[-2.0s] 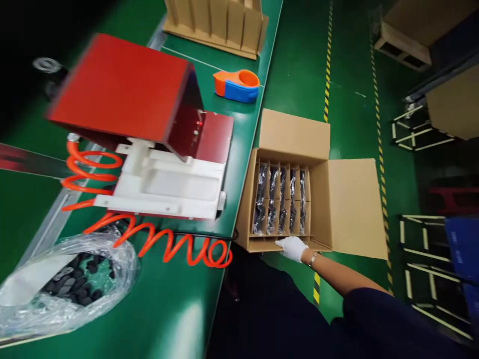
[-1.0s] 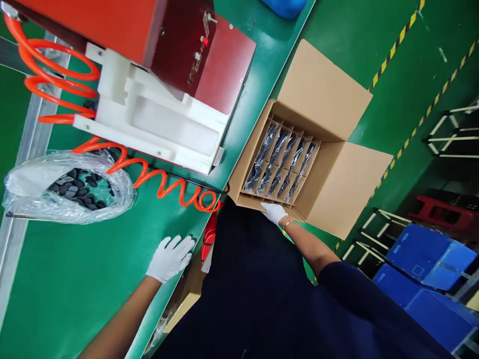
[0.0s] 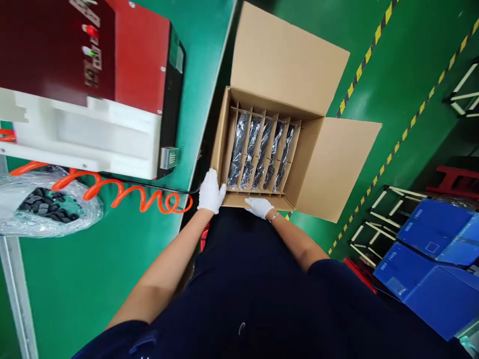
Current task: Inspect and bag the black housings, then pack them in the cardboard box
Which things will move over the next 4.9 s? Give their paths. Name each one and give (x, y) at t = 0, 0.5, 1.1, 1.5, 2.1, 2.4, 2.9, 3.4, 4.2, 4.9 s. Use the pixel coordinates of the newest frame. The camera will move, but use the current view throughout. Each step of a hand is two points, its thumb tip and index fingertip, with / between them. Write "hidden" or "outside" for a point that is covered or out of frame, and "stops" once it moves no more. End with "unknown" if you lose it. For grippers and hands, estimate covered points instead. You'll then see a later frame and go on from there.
open cardboard box with dividers: (268, 155) (269, 154) (280, 159) (269, 155) (268, 147) (262, 144) (255, 147) (250, 150) stops
bagged black housing: (284, 158) (288, 158) (296, 160) (289, 157) (288, 154) (288, 152) (288, 156) (286, 156) (282, 158) (280, 161)
bagged black housing: (273, 156) (278, 157) (287, 158) (280, 156) (277, 154) stops
bagged black housing: (262, 154) (267, 155) (277, 158) (268, 155) (265, 153) stops
bagged black housing: (251, 152) (255, 154) (266, 158) (256, 154) (254, 152) stops
bagged black housing: (238, 150) (243, 153) (255, 157) (245, 153) (242, 152) (239, 149) stops
left hand: (223, 186)/(215, 172) (231, 185)/(218, 174) (251, 200)/(240, 180) (233, 186)/(216, 170) (227, 173)/(213, 162) (227, 172)/(215, 162) (223, 174)/(218, 160) (222, 172)/(217, 161) (224, 171)/(219, 162) (224, 170)/(220, 160)
right hand: (246, 210)/(246, 201) (302, 180)/(317, 173) (307, 180)/(310, 176) (303, 180)/(309, 171) (300, 179)/(299, 167) (290, 185)/(282, 183) (292, 185)/(288, 184) (292, 186)/(290, 185) (293, 186)/(291, 185) (297, 187)/(298, 188)

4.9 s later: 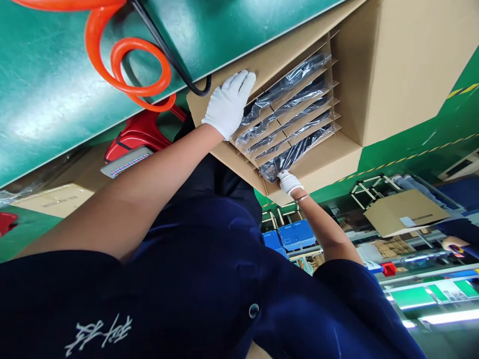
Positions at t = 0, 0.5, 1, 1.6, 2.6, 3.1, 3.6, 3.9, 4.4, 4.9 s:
bagged black housing: (299, 151) (299, 149) (304, 140) stops
bagged black housing: (295, 137) (295, 137) (295, 137) (290, 143) (287, 133) (285, 136) (291, 128) stops
bagged black housing: (289, 125) (289, 125) (289, 125) (289, 125) (289, 125) (289, 125) (288, 124) (287, 124) (277, 126) (274, 127)
right hand: (281, 179)/(278, 178) (274, 174)/(271, 166) (269, 163)/(266, 160) (277, 174)/(270, 166) (269, 162)/(265, 158) (278, 169)/(270, 161) (253, 141)/(249, 138) (255, 138)/(250, 129) (269, 157)/(261, 151) (270, 163)/(260, 154)

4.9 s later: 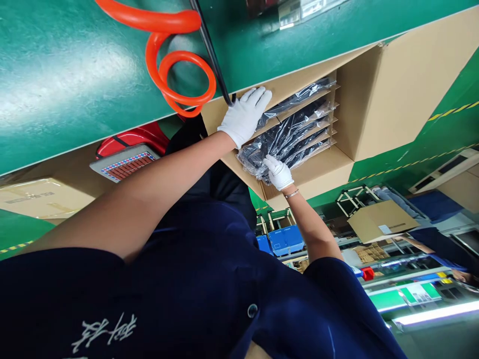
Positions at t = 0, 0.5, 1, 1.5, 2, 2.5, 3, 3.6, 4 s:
bagged black housing: (283, 138) (283, 133) (302, 130) stops
bagged black housing: (291, 117) (291, 117) (289, 120) (290, 119) (282, 121) (282, 122) (285, 120) (287, 133) (287, 134)
bagged black housing: (290, 103) (290, 103) (290, 103) (290, 103) (290, 103) (290, 103) (290, 103) (279, 113) (279, 113)
left hand: (259, 111)/(268, 91) (258, 113)/(270, 92) (256, 111)/(268, 93) (257, 112)/(267, 92) (257, 110)/(268, 91) (258, 109)/(268, 92) (263, 116)/(274, 99) (249, 154)/(245, 150) (247, 155)/(243, 152)
right hand: (271, 170)/(262, 160) (280, 164)/(274, 154) (261, 137)/(256, 131) (256, 135)/(252, 132) (278, 159)/(270, 154) (270, 158)/(264, 151) (270, 149)/(266, 140) (280, 171)/(273, 164) (280, 174)/(275, 168)

